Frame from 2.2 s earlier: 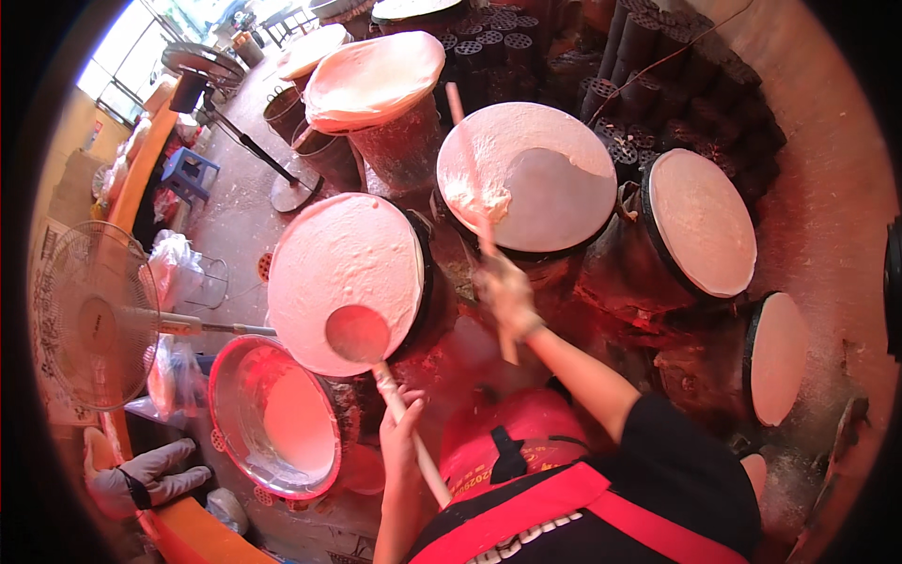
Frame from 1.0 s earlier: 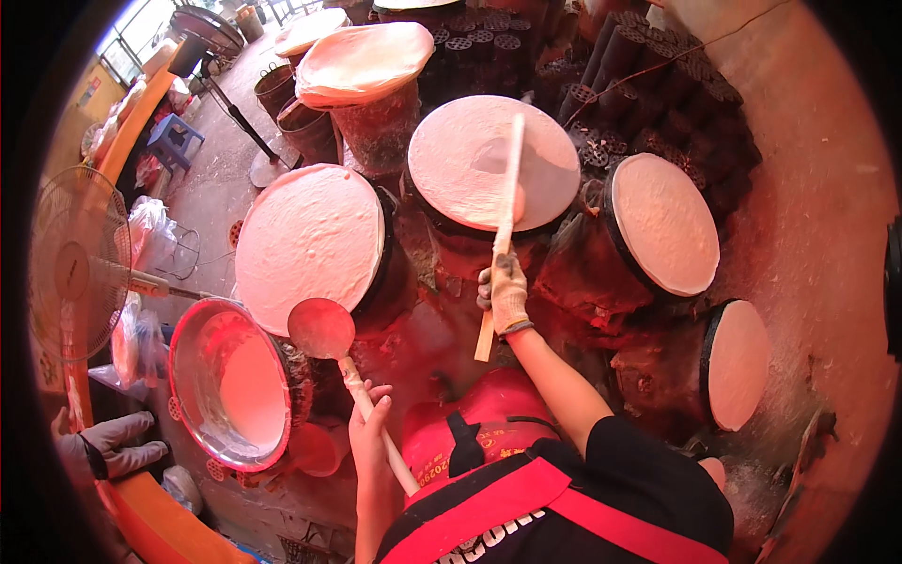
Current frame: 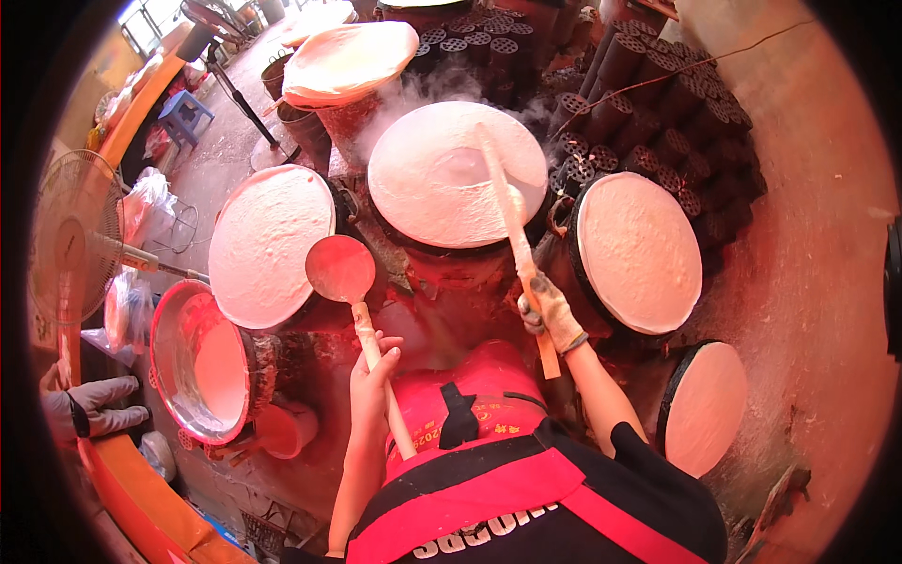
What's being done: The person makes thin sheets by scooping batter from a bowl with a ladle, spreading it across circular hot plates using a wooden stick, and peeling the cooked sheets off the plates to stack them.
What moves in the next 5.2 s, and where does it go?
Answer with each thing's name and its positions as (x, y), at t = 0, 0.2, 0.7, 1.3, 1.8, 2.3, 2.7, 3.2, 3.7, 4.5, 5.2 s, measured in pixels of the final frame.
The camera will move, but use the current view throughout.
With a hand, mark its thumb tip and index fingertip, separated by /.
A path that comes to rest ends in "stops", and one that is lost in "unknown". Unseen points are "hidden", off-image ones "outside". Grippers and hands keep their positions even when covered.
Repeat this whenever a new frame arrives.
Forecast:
metal ladle with wooden handle: (364, 324) (380, 321) (366, 314) (356, 324) (361, 328) (365, 261) (422, 215) (373, 234) (347, 374) (284, 421) (236, 407)
long flat wooden stick: (519, 245) (494, 259) (514, 215) (503, 240) (458, 241) (485, 277) (461, 257) (450, 274) (390, 244) (348, 233) (187, 232)
thin round pale sheet: (271, 245) (271, 245) (271, 245) (271, 245) (271, 245) (271, 245) (271, 245) (271, 245) (271, 245) (271, 245) (250, 234)
left hand: (395, 351)/(397, 340) (409, 346)/(412, 337) (394, 337)/(398, 334) (373, 344)/(371, 345) (375, 348)/(374, 349) (378, 275)/(372, 282) (432, 221)/(430, 225) (382, 233)/(378, 240) (363, 380)/(364, 381) (289, 425)/(296, 417) (240, 408)/(244, 407)
right hand: (532, 275)/(521, 274) (516, 273)/(506, 270) (518, 233)/(520, 225) (494, 258)/(501, 244) (466, 267)/(471, 249) (496, 318)/(502, 302) (456, 293)/(465, 278) (470, 303)/(476, 290) (437, 293)/(434, 274) (352, 253)/(354, 245) (241, 204)/(250, 199)

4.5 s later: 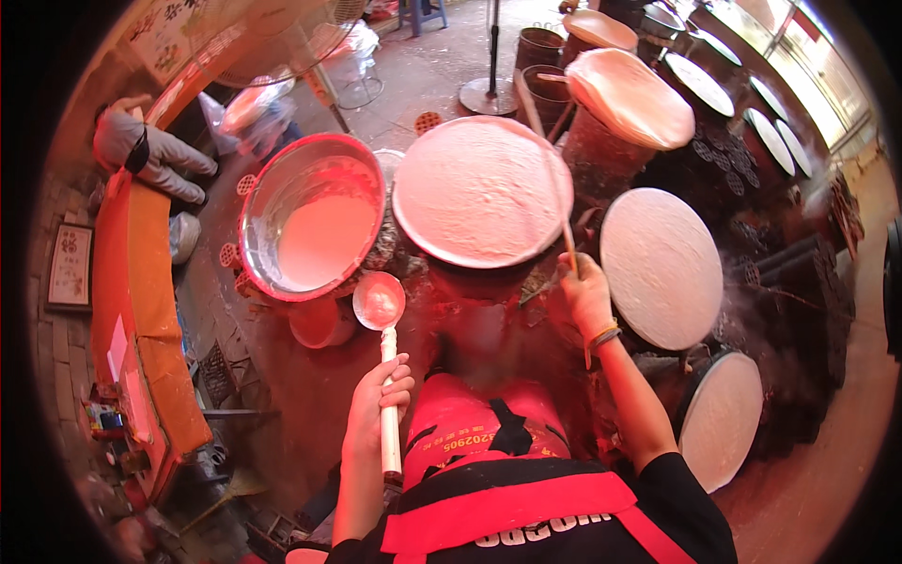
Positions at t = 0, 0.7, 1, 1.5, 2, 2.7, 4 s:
metal ladle with wooden handle: (389, 350) (327, 288) (342, 252) (356, 255) (328, 268) (311, 282) (332, 240)
long flat wooden stick: (569, 247) (417, 109) (693, 7) (700, 146) (592, 80) (304, 221) (356, 238)
thin round pale sheet: (482, 190) (476, 167) (597, 40) (628, 113) (638, 96) stops
left hand: (393, 358)/(403, 355) (332, 294)/(336, 295) (344, 258)/(348, 259) (354, 268)/(366, 258) (326, 272)/(334, 270) (317, 280)/(317, 280) (341, 246)/(336, 247)
right hand: (561, 266)/(564, 259) (505, 140)/(513, 143) (670, 10)/(680, 27) (680, 147)/(678, 158) (595, 103)/(591, 113) (328, 189)/(322, 196) (378, 256)/(375, 245)

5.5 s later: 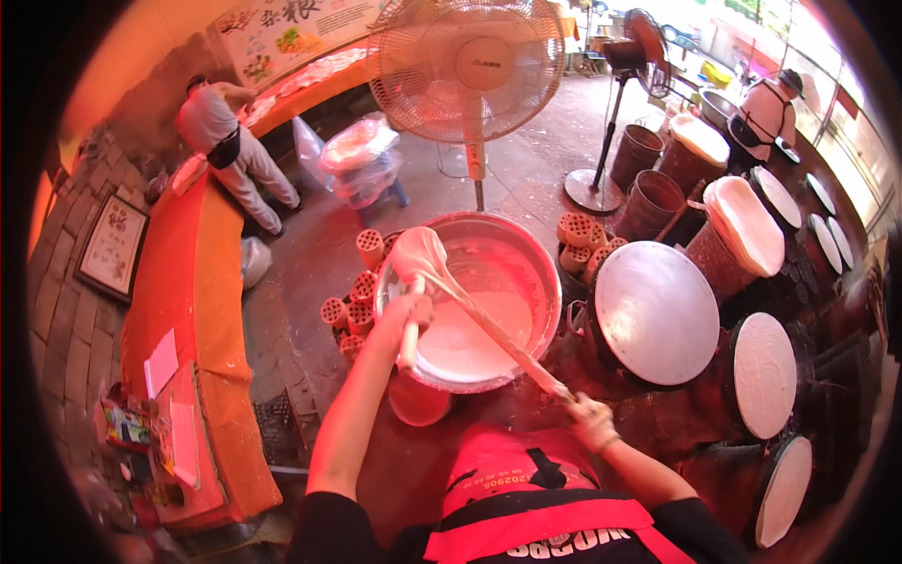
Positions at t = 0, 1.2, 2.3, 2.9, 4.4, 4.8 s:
metal ladle with wooden handle: (417, 286) (693, 326) (543, 355) (531, 358) (554, 417) (547, 436)
long flat wooden stick: (514, 350) (715, 378) (673, 320) (667, 330) (672, 334) (675, 355)
left hand: (432, 297)/(426, 297) (682, 336)/(681, 323) (550, 372)/(542, 376) (541, 376)/(537, 378) (573, 429)/(567, 427) (566, 450)/(559, 448)
right hand: (574, 414)/(560, 387) (706, 408)/(708, 393) (669, 327)/(675, 322) (667, 341)/(671, 333) (690, 349)/(677, 341) (699, 370)/(687, 366)

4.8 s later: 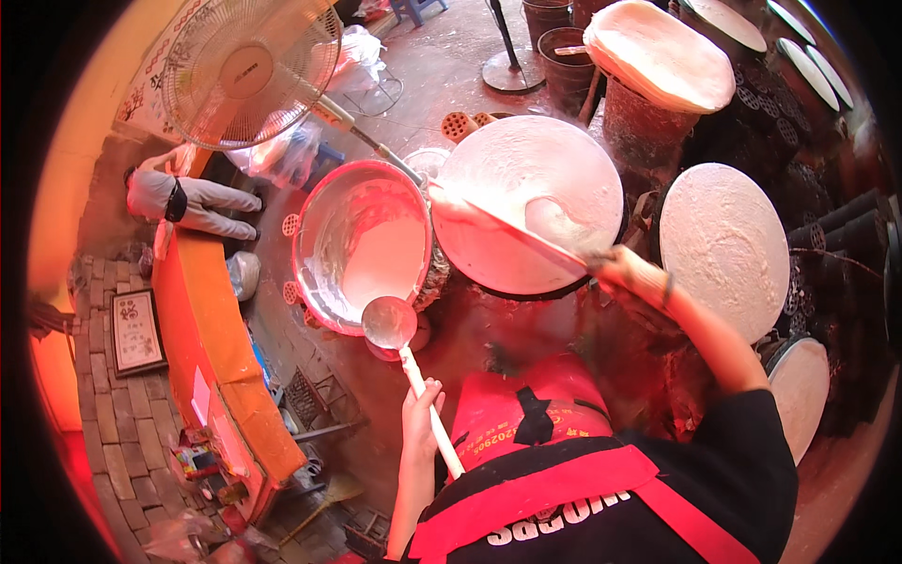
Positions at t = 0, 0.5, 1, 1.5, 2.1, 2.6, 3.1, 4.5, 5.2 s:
metal ladle with wooden handle: (411, 369) (407, 322) (341, 369) (353, 357) (387, 357) (425, 353) (427, 339) (419, 277) (424, 340)
long flat wooden stick: (552, 251) (565, 325) (440, 211) (502, 292) (550, 296) (609, 246) (550, 274) (563, 288) (613, 278)
left hand: (435, 381)/(431, 379) (418, 346)/(418, 336) (355, 388)/(358, 377) (365, 375)/(367, 369) (401, 374)/(403, 362) (444, 376)/(446, 368) (435, 352)/(436, 355) (421, 289)/(425, 294) (414, 343)/(429, 348)
right hand: (592, 266)/(581, 260) (599, 382)/(594, 366) (439, 217)/(434, 223) (497, 306)/(500, 307) (544, 316)/(542, 312) (609, 277)/(609, 258) (555, 300)/(564, 283) (552, 318)/(563, 302) (600, 340)/(614, 321)

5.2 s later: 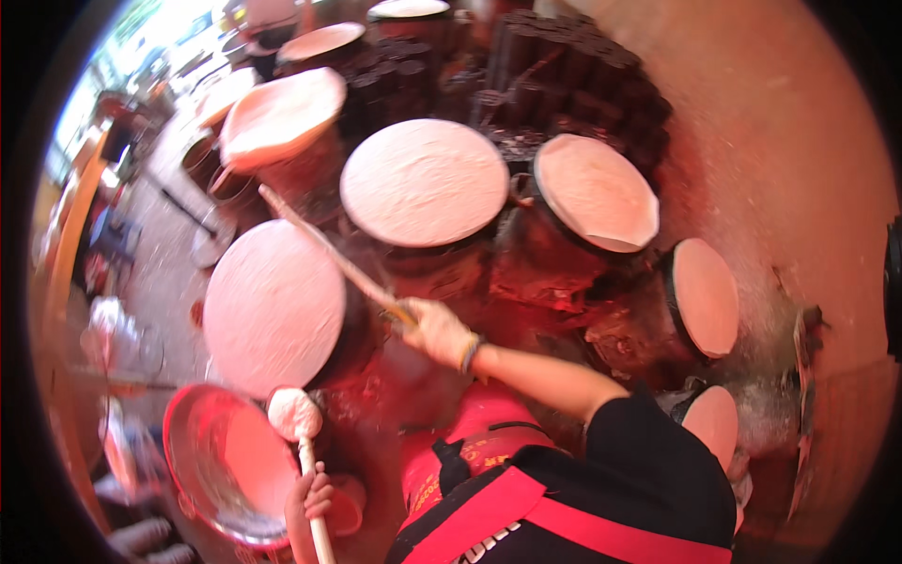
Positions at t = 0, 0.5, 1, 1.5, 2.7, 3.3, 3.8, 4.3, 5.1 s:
metal ladle with wooden handle: (307, 458) (388, 306) (360, 261) (234, 294) (535, 160) (636, 192) (644, 162) (540, 200) (478, 247)
long flat wooden stick: (364, 282) (523, 198) (585, 59) outside (628, 185) (653, 275) (638, 236) (620, 216) (605, 209)
thin round pale sheet: (596, 193) (609, 190) (586, 134) (288, 56) (284, 111) stops
left hand: (305, 468)/(317, 460) (378, 327)/(395, 315) (353, 284)/(369, 271) (242, 305)/(248, 299) (540, 170)/(537, 172) (632, 206)/(627, 206) (626, 179)/(628, 177) (555, 215)/(553, 221) (499, 251)/(501, 252)
right hand: (403, 325)/(399, 304) (561, 214)/(570, 210) (568, 93)/(567, 98) (323, 10)/(323, 13) (671, 249)/(657, 239) (654, 308)/(654, 295) (637, 252)/(634, 245) (615, 218)/(613, 218) (608, 217)/(604, 216)

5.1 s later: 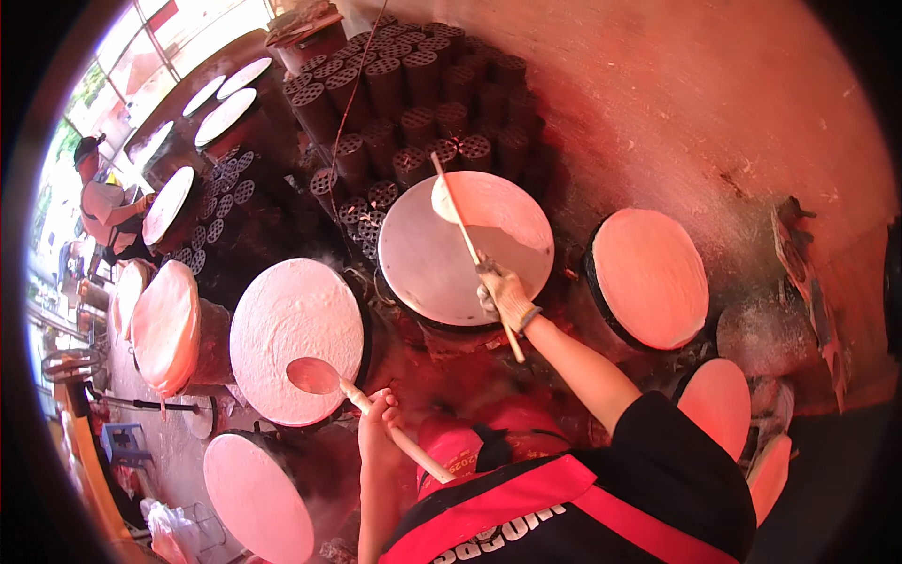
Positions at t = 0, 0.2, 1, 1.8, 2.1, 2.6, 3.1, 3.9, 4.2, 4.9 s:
metal ladle with wooden handle: (361, 400) (372, 404) (438, 422) (440, 443) (422, 424) (353, 452) (325, 503) (379, 459) (408, 440) (438, 408)
long flat wooden stick: (475, 257) (521, 258) (494, 256) (490, 249) (547, 271) (490, 328) (414, 327) (513, 337) (510, 336) (537, 276)
left hand: (381, 393)/(385, 390) (393, 392)/(397, 397) (454, 401)/(449, 396) (467, 430)/(454, 422) (451, 420)/(444, 406) (379, 455)/(381, 450) (350, 506)/(348, 496) (409, 465)/(404, 451) (438, 443)/(432, 429) (460, 415)/(460, 416)
right hand: (481, 267)/(479, 264) (528, 277)/(525, 267) (514, 266)/(503, 259) (534, 252)/(523, 256) (572, 290)/(556, 282) (496, 366)/(476, 359) (408, 341)/(407, 333) (511, 359)/(508, 359) (526, 361)/(516, 361) (543, 288)/(535, 286)

